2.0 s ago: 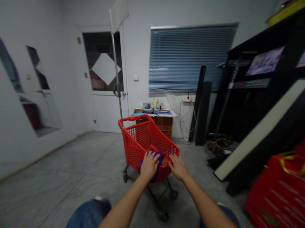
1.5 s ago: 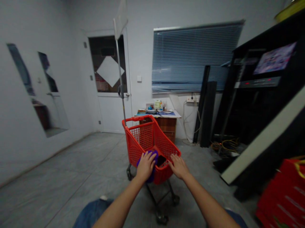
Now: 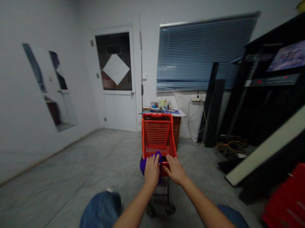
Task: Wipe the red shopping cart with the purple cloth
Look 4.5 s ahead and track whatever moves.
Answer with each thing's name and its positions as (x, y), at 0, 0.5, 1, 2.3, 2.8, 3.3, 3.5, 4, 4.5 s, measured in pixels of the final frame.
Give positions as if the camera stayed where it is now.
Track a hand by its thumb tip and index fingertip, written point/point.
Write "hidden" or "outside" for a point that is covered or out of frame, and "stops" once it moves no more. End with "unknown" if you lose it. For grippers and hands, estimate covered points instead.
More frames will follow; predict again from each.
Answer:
red shopping cart: (158, 147) (158, 148) (163, 147) (167, 148) (166, 148) (166, 148) (167, 149) (169, 149) (172, 151)
purple cloth: (151, 164) (146, 163) (150, 164) (156, 165) (151, 165) (144, 160) (143, 160) (146, 167) (151, 170)
left hand: (156, 164)/(157, 155) (151, 161)/(151, 153) (154, 162)/(155, 154) (164, 161)/(165, 154) (157, 158)/(158, 152) (147, 156)/(150, 149) (147, 155)/(148, 148) (151, 160)/(153, 153) (158, 164)/(160, 157)
right hand: (163, 167)/(166, 157) (162, 166)/(164, 157) (162, 170)/(166, 159) (169, 165)/(172, 154) (166, 166)/(169, 155) (168, 167)/(171, 156) (165, 170)/(169, 158) (167, 168)/(170, 156) (164, 168)/(168, 155)

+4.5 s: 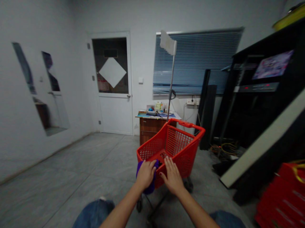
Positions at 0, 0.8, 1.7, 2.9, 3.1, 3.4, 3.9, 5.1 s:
purple cloth: (147, 175) (146, 174) (138, 166) (139, 161) (150, 157) (145, 160) (155, 161) (163, 156)
left hand: (154, 168)/(156, 161) (150, 166)/(153, 159) (142, 161)/(143, 154) (143, 154)/(143, 150) (157, 155)/(157, 149) (148, 154)/(150, 150) (161, 155)/(162, 151) (169, 153)/(168, 148)
right hand: (160, 172)/(164, 159) (167, 161)/(169, 153) (163, 159)/(167, 151) (164, 160)/(170, 150) unknown

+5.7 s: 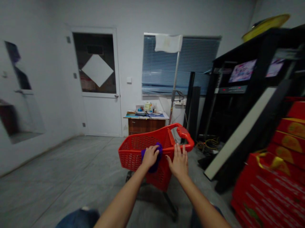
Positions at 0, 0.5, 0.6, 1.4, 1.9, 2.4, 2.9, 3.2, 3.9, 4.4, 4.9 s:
purple cloth: (152, 156) (147, 156) (158, 156) (153, 155) (153, 154) (144, 150) (140, 148) (145, 149) (145, 145) (149, 144) (146, 144)
left hand: (157, 150)/(159, 146) (153, 149)/(155, 146) (162, 149)/(162, 144) (157, 147)/(160, 144) (157, 146)/(160, 143) (146, 142)/(150, 140) (145, 145)/(148, 140) (156, 149)/(160, 141) (154, 144)/(155, 137) (158, 143)/(158, 137) (156, 142)/(153, 135)
right hand: (167, 154)/(176, 144) (172, 153)/(181, 143) (169, 155)/(178, 144) (166, 157)/(174, 144) (163, 156)/(173, 144) (164, 151)/(173, 140) (168, 147)/(176, 138) (166, 150)/(173, 139) (168, 150)/(173, 139) (162, 151)/(165, 140) (163, 152)/(168, 140)

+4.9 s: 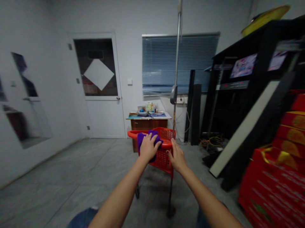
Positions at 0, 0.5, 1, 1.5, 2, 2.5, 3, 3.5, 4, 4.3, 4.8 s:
red shopping cart: (155, 148) (156, 149) (157, 150) (157, 150) (159, 152) (158, 154) (159, 157) (158, 154) stops
purple cloth: (149, 144) (142, 144) (138, 145) (139, 148) (143, 152) (147, 157) (138, 153) (134, 151) (138, 153) (142, 154) (134, 153)
left hand: (159, 141)/(156, 135) (151, 138)/(150, 134) (145, 140)/(145, 136) (144, 142)/(145, 137) (147, 164)/(155, 158) (154, 156)/(159, 148) (147, 150)/(148, 144) (142, 147)/(141, 141) (147, 148)/(144, 143) (151, 151)/(149, 145) (144, 149)/(142, 144)
right hand: (166, 151)/(171, 139) (158, 154)/(163, 140) (162, 151)/(166, 141) (160, 148)/(161, 141) (164, 145)/(158, 144) (165, 148)/(161, 147) (162, 156)/(163, 150) (158, 156)/(160, 151) (160, 157)/(160, 151) (159, 160)/(160, 152) (161, 161)/(164, 153)

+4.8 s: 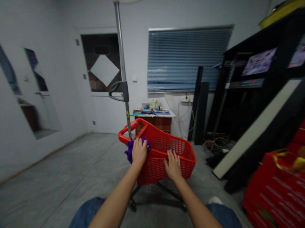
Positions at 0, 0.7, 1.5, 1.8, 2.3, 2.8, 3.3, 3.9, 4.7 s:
red shopping cart: (160, 152) (155, 152) (150, 151) (148, 150) (148, 149) (147, 149) stops
purple cloth: (138, 149) (146, 154) (148, 162) (140, 156) (140, 157) (147, 166) (142, 167) (140, 167) (133, 168)
left hand: (147, 146)/(146, 141) (154, 150)/(152, 146) (155, 156)/(155, 151) (147, 151)/(147, 147) (147, 151)/(146, 147) (156, 162)/(156, 156) (151, 165)/(151, 158) (149, 163)/(149, 156) (142, 162)/(142, 157)
right hand: (164, 159)/(168, 151) (162, 165)/(167, 155) (159, 176)/(164, 161) (166, 176)/(168, 162) (167, 173)/(167, 161) (165, 172)/(164, 161) (162, 167)/(163, 157) (161, 168)/(161, 158) (154, 167)/(155, 159)

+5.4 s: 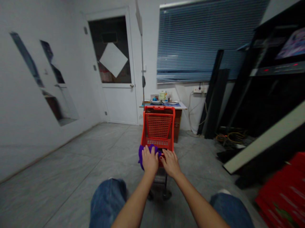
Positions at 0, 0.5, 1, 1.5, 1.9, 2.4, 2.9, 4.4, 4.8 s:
red shopping cart: (158, 139) (158, 138) (159, 138) (159, 139) (160, 139) (162, 140) (163, 140) (168, 140) (171, 142)
purple cloth: (149, 156) (145, 155) (148, 154) (147, 154) (153, 156) (146, 161) (141, 157) (146, 162) (143, 159)
left hand: (156, 153)/(154, 147) (150, 152)/(149, 146) (152, 152)/(152, 146) (152, 153)/(153, 147) (159, 153)/(158, 147) (152, 153)/(152, 150) (149, 150)/(149, 147) (152, 154)/(152, 150) (148, 149)/(148, 146)
right hand: (161, 156)/(161, 149) (161, 157)/(162, 149) (167, 154)/(168, 149) unknown

